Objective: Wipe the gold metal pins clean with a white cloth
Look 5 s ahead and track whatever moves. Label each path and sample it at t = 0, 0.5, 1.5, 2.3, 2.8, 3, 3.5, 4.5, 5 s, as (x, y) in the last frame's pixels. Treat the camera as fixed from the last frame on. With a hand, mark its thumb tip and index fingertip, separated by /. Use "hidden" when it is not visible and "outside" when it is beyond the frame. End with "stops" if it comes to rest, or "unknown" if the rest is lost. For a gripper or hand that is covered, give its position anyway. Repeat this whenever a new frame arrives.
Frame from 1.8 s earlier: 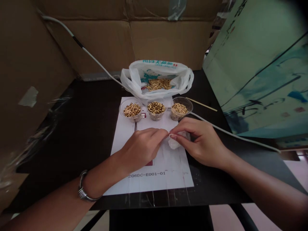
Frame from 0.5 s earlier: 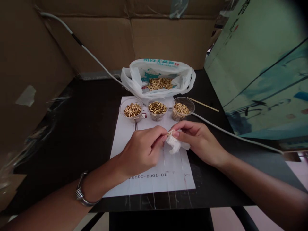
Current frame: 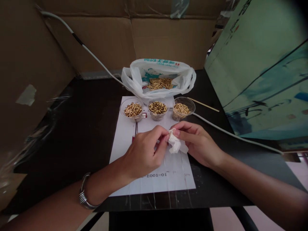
white cloth: (176, 143) (175, 143) (169, 144) (174, 141) (174, 141) (174, 141) stops
left hand: (168, 140)/(169, 141) (167, 139)/(170, 140) (163, 133)/(165, 136) (168, 135)/(170, 134) (169, 135)/(170, 134) (167, 135)/(169, 133) (168, 137)/(172, 136) (168, 137)/(172, 136) (168, 137)/(170, 141)
right hand: (174, 133)/(173, 132) (174, 133)/(172, 133) (169, 137)/(168, 135) (172, 132)/(173, 128) (172, 132)/(173, 126) (173, 130)/(175, 124) (174, 129)/(182, 127) stops

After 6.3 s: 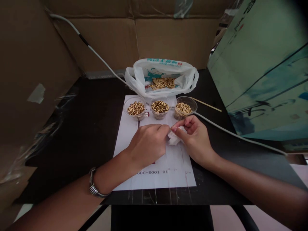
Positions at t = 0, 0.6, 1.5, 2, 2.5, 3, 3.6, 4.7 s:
white cloth: (175, 138) (175, 138) (177, 138) (177, 138) (177, 140) (176, 140) (198, 129) hidden
left hand: (165, 133)/(165, 137) (166, 132)/(167, 134) (169, 131)/(171, 134) (169, 133)/(173, 135) (169, 134)/(172, 137) (168, 135)/(171, 138) (167, 133)/(172, 131) (166, 133)/(169, 133)
right hand: (173, 128)/(186, 125) (173, 128)/(187, 124) (176, 128)/(190, 125) (178, 129)/(192, 126) (176, 129)/(190, 126) (174, 130)/(189, 127) (186, 128)/(184, 126) (184, 104)/(183, 106)

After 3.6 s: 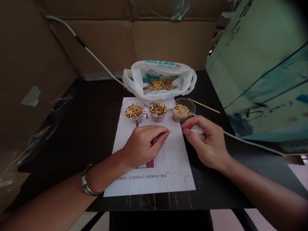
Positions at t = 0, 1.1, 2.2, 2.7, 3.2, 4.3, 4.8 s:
white cloth: (198, 132) hidden (193, 135) (193, 134) (192, 134) (190, 137) (191, 134)
gold metal pin: (170, 132) (169, 132) (166, 125) (167, 129) stops
gold metal pin: hidden (181, 107) (169, 128) stops
left hand: (166, 136)/(171, 133) (165, 136)/(168, 136) (164, 130)/(167, 126) (164, 133)/(170, 134) (165, 134)/(170, 135) (165, 133)/(172, 132) (165, 133)/(171, 134)
right hand: (186, 130)/(183, 129) (183, 107)/(182, 108) (174, 132)/(172, 130) (175, 130)/(175, 130) (174, 130)/(173, 130) stops

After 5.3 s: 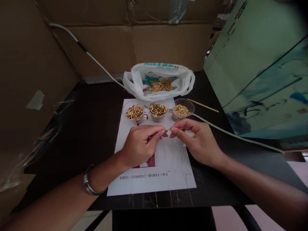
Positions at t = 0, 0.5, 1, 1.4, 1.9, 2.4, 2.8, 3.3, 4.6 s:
white cloth: (190, 134) (190, 135) (189, 144) (191, 134) (189, 137) (190, 137) (191, 137) (188, 139) hidden
gold metal pin: (170, 129) (170, 129) (171, 130) (171, 133) (170, 135) (170, 137) (170, 133) hidden hidden
left hand: (164, 134)/(169, 134) (165, 134)/(170, 135) (164, 134)/(170, 133) (165, 135)/(170, 137) (164, 138)/(169, 140) (165, 138)/(169, 143) (166, 135)/(169, 136) (169, 137)/(172, 137) (163, 130)/(165, 131)
right hand: (172, 131)/(172, 133) (173, 131)/(172, 133) (173, 130)/(172, 135) (174, 133)/(174, 136) (174, 137)/(173, 137) (176, 139)/(174, 140) (175, 136)/(172, 135) (172, 140)/(172, 137) unknown

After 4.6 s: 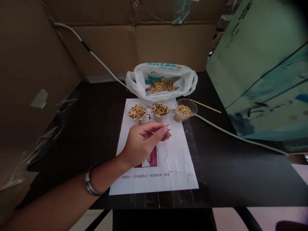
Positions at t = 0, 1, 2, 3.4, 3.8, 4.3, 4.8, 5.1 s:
white cloth: hidden hidden (181, 130) (180, 134) (170, 128) (178, 134) (181, 142) (183, 140)
gold metal pin: (167, 126) (169, 126) (167, 124) (168, 127) (167, 124) (169, 129) (171, 135) (172, 134)
left hand: (167, 130)/(169, 130) (168, 131)/(169, 131) (166, 128)/(169, 127) (167, 131)/(169, 130) (167, 128)/(168, 127) (168, 134)/(170, 133) (168, 133)/(170, 140) (170, 137)/(170, 144)

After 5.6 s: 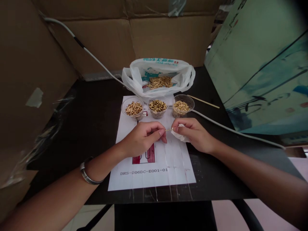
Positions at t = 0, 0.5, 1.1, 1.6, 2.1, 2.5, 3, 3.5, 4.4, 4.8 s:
left hand: (165, 132)/(166, 139) (165, 132)/(166, 139) (166, 133)/(168, 136) (166, 132)/(169, 137) (165, 133)/(169, 136) (165, 133)/(168, 138) (165, 131)/(169, 134) stops
right hand: (172, 128)/(177, 135) (172, 129)/(175, 136) (172, 129)/(175, 135) (173, 130)/(175, 137) (172, 130)/(174, 139) (173, 131)/(173, 138) (173, 128)/(171, 134) (173, 128)/(172, 135) (175, 132)/(171, 136) (176, 135)/(174, 138)

